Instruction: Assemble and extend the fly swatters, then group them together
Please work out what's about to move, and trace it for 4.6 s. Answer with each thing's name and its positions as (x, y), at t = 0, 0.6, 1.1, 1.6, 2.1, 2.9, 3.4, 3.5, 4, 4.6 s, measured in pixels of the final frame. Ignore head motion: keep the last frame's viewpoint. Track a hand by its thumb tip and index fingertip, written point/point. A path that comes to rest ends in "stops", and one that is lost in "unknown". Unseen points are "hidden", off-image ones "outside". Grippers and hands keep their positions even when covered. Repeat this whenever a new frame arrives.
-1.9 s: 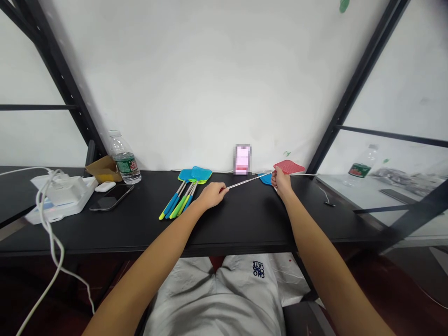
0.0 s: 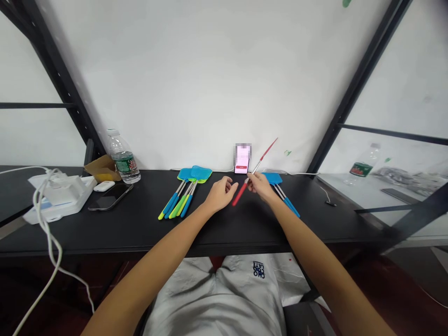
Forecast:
red fly swatter: (255, 170) (285, 177) (286, 186) (286, 187) (293, 191) stops
blue fly swatter head: (200, 173) (200, 173) (200, 173) (200, 173) (194, 171) (210, 153) (240, 169) (242, 178) (243, 187) (243, 188)
telescopic swatter handle with blue grip: (188, 201) (188, 201) (188, 201) hidden hidden (199, 204) (211, 208) (211, 209) (218, 204) (217, 205)
left hand: (237, 185)/(234, 183) (231, 186)/(230, 188) (230, 187)/(229, 189) (206, 186)/(202, 181) (195, 188)/(190, 182) (207, 174)/(206, 176) (230, 185)/(231, 190) (232, 190)/(230, 196) (236, 197)/(229, 203) (235, 198)/(229, 205)
right hand: (247, 172)/(248, 181) (285, 183)/(289, 189) (289, 196)/(292, 192) (290, 192)/(293, 193) (255, 179)/(256, 180) (231, 184)/(234, 188) (257, 166)/(252, 172) (259, 165)/(254, 171) (247, 175)/(248, 181) (246, 177)/(247, 183)

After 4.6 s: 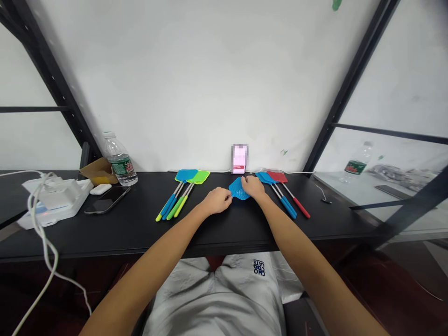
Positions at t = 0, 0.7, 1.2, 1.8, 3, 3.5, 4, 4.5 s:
blue fly swatter head: (239, 189) (241, 184) (245, 180) (248, 180) (243, 193) stops
telescopic swatter handle with blue grip: (214, 205) (211, 212) (213, 212) (213, 211) (214, 209) (235, 189) (241, 182) (235, 181)
left hand: (231, 198)/(226, 205) (235, 195)/(228, 201) (236, 194)/(234, 200) (236, 190)/(232, 198) (234, 190)/(229, 195) (236, 192)/(231, 198) (234, 190)/(230, 196) (226, 195)/(223, 195)
right hand: (243, 177)/(244, 184) (249, 168)/(247, 177) (259, 164)/(251, 173) (261, 166)/(256, 174) (229, 179)/(236, 187) (248, 168)/(255, 176) (264, 165)/(263, 174) (258, 173)/(256, 180)

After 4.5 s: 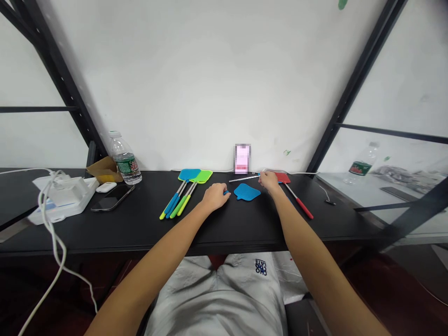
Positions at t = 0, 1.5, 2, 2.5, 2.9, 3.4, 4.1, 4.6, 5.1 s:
blue fly swatter head: (247, 192) (247, 192) (247, 192) (247, 192) (247, 192) (246, 192) (243, 193) (242, 193) (249, 182)
telescopic swatter handle with blue grip: (239, 180) (239, 180) (236, 183) (236, 183) (235, 187) (232, 188) (226, 187) (225, 187) (230, 186)

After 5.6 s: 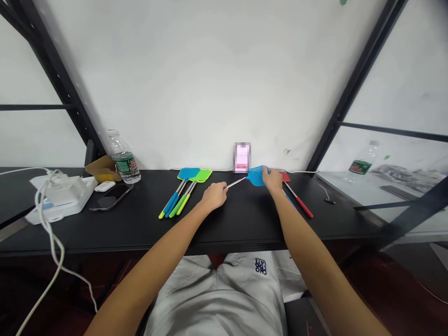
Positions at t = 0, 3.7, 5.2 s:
blue fly swatter head: (257, 175) (254, 157) (262, 165)
telescopic swatter handle with blue grip: (230, 186) (235, 186) (280, 191)
left hand: (226, 189)/(226, 193) (237, 189)/(234, 192) (234, 189)/(232, 193)

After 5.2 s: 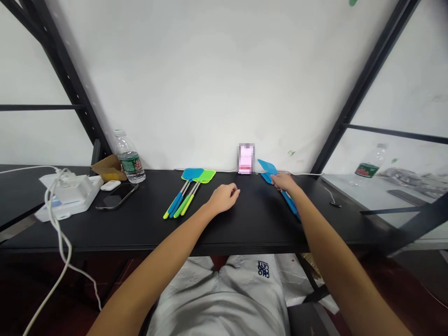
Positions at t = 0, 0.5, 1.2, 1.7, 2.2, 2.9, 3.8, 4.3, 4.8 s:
blue fly swatter head: (267, 167) (283, 175) (282, 177) stops
telescopic swatter handle with blue grip: (285, 193) (299, 201) stops
green fly swatter head: (206, 175) (206, 175) (206, 175) (206, 175) (206, 175) (206, 175) (210, 175) (212, 167) (222, 166)
telescopic swatter handle with green grip: (186, 200) (186, 200) (186, 200) (186, 200) (186, 200) (186, 200) (192, 195) (196, 194) (205, 192)
left hand: (239, 191)/(237, 195) (238, 192)/(236, 196) (233, 190)/(231, 192) (205, 186)/(202, 182) (209, 187)/(206, 183) (206, 188)/(201, 182) (203, 186)/(201, 183) (203, 184)/(204, 179) (214, 180)/(214, 176)
right hand: (271, 176)/(272, 184) (285, 185)/(289, 185) (266, 178)/(268, 181) (229, 186)/(231, 189) (233, 187)/(235, 192) stops

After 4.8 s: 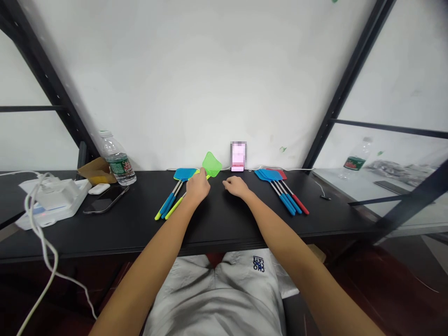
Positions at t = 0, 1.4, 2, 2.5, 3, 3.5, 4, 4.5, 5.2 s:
green fly swatter head: (211, 164) (232, 179) (234, 179) (235, 180) (236, 180) (238, 181) (245, 180) (243, 186) (248, 187)
telescopic swatter handle with green grip: (196, 191) (207, 208) stops
left hand: (205, 178)/(206, 175) (227, 193)/(225, 195) (229, 192)/(225, 195) (231, 190)/(225, 196) stops
right hand: (224, 182)/(227, 189) (240, 167)/(239, 174) (241, 168)/(239, 174) (242, 167)/(240, 174) (244, 167)/(242, 174) (247, 166)/(245, 174) (255, 169)/(253, 175) (246, 174)/(250, 177) (252, 179)/(257, 174)

